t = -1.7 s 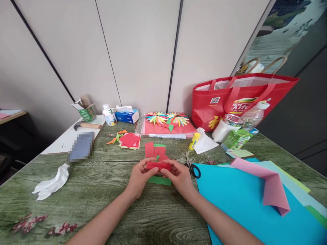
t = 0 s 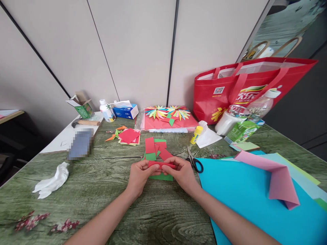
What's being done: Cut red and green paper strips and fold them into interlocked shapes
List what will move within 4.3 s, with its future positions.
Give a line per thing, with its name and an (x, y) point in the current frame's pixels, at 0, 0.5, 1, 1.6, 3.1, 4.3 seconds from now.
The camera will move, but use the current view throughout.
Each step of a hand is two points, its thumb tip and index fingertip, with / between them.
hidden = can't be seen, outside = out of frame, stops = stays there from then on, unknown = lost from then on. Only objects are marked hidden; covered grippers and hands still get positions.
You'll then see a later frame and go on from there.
left hand: (160, 166)/(160, 165) (160, 166)/(159, 157) (160, 165)/(158, 160) (160, 166)/(161, 163) (159, 165)/(159, 163) (161, 168)/(160, 166)

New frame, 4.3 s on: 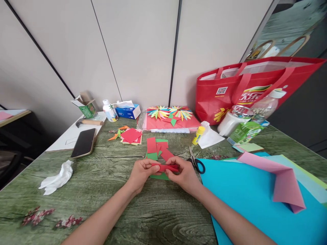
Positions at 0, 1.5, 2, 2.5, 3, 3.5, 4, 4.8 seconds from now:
red paper strip: (165, 167) (162, 167) (159, 164) (161, 167) (165, 167) (166, 167) (165, 161) (165, 186)
left hand: (162, 168)/(161, 165) (164, 170)/(161, 167) (162, 168)/(158, 164) (163, 169)/(159, 165) (163, 170)/(159, 163) (162, 170)/(161, 164) (160, 167)/(163, 159) (152, 166)/(160, 165)
right hand: (168, 171)/(167, 166) (165, 171)/(168, 165) (167, 168)/(170, 160) (165, 169)/(165, 162) (167, 168)/(163, 164) (165, 170)/(164, 164) (170, 161)/(168, 156) (168, 165)/(167, 161)

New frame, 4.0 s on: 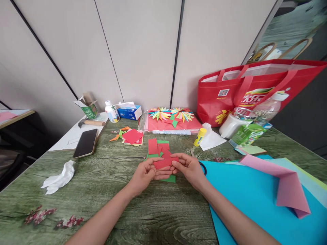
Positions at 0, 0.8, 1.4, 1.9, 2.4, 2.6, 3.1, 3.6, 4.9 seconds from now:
red paper strip: (166, 163) (166, 188) stops
red paper strip: (167, 154) (168, 158) (170, 152) (160, 164) (159, 164) (161, 163) (165, 165) (164, 167) (165, 168)
left hand: (161, 168)/(165, 160) (153, 167)/(161, 166) (161, 164)/(161, 162) (164, 171)/(160, 156) (163, 170)/(158, 158) (161, 166)/(157, 160) (162, 166)/(160, 159) (162, 167)/(159, 163) (162, 166)/(159, 166)
right hand: (172, 162)/(170, 157) (170, 167)/(168, 163) (182, 155)/(180, 156) (170, 164)/(168, 163) (167, 170)/(166, 168) (167, 169)/(167, 169) (167, 167)/(167, 164) (167, 168)/(166, 167) (167, 170)/(163, 167)

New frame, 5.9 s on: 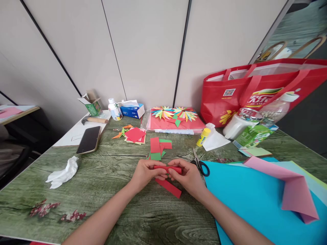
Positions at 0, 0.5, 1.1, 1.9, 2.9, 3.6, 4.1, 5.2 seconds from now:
right hand: (169, 170)/(168, 168) (168, 171)/(169, 164) (169, 169)/(169, 165) (168, 170)/(169, 166) (172, 170)/(171, 162) (171, 167)/(172, 163) (169, 170)/(171, 167) (170, 170)/(167, 171)

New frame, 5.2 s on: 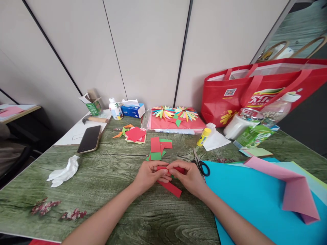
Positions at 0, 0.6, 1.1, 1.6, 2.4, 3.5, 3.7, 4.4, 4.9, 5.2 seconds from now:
red paper strip: (170, 188) (170, 188) (170, 188) (170, 188) (170, 188) (170, 179) (164, 169) stops
red paper strip: (170, 169) (170, 169) (172, 167) (171, 168) (170, 161) (166, 177) (170, 170) (170, 169) (170, 169) (171, 166)
red paper strip: (155, 145) (155, 145) (155, 145) (155, 145) (155, 145) (152, 146) (152, 146) (149, 150) (152, 151) (157, 152)
folded green paper strip: (172, 175) (172, 175) (172, 175) (172, 175) (172, 175) (160, 171) (160, 168) stops
left hand: (171, 171)/(170, 167) (169, 173)/(168, 160) (169, 173)/(167, 159) (168, 169)/(167, 160) (156, 160)/(158, 156) (154, 162)/(158, 157) (154, 163)/(158, 158) (146, 164)/(154, 153) (144, 157)/(149, 151) (152, 160)/(157, 150)
right hand: (170, 169)/(167, 170) (170, 169)/(168, 169) (171, 167)/(169, 167) (174, 172)/(172, 167) (179, 159)/(177, 159) (168, 182)/(160, 173) (175, 171)/(164, 164) (179, 172)/(165, 163) (180, 172)/(165, 162) (179, 167)/(168, 159)

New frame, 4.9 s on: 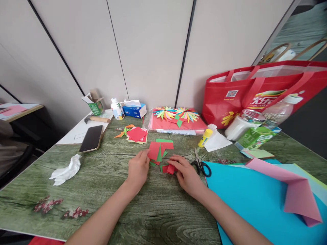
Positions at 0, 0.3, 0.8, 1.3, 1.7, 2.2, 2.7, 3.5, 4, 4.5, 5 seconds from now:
red paper strip: (165, 169) (165, 169) (169, 175) (176, 180) stops
red paper strip: (172, 169) (172, 166) (174, 158) (180, 161) (181, 161) hidden hidden hidden hidden hidden hidden
red paper strip: (154, 151) (159, 152) (158, 154) (159, 156) (159, 160) (159, 162) (158, 155) (169, 166) (170, 168) (171, 166) (170, 164)
folded green paper strip: (161, 168) (161, 168) (164, 173) hidden hidden hidden hidden hidden hidden (173, 177) hidden
left hand: (146, 157)/(151, 151) (153, 160)/(158, 151) (158, 166)/(161, 157) (160, 169)/(162, 162) (159, 171)/(162, 160) (160, 171)/(164, 156) (154, 156)/(155, 151) (166, 163)/(165, 161) (167, 164)/(166, 164) (171, 170)/(170, 162) (169, 167)/(168, 162)
right hand: (181, 172)/(166, 162) (181, 167)/(169, 159) (167, 179)/(161, 168) (168, 178)/(164, 174) (167, 179)/(163, 173) (169, 179)/(160, 162) (170, 171)/(167, 156) (170, 175)/(169, 163) (168, 179)/(168, 168) (172, 168)/(172, 164) (170, 169)/(170, 163)

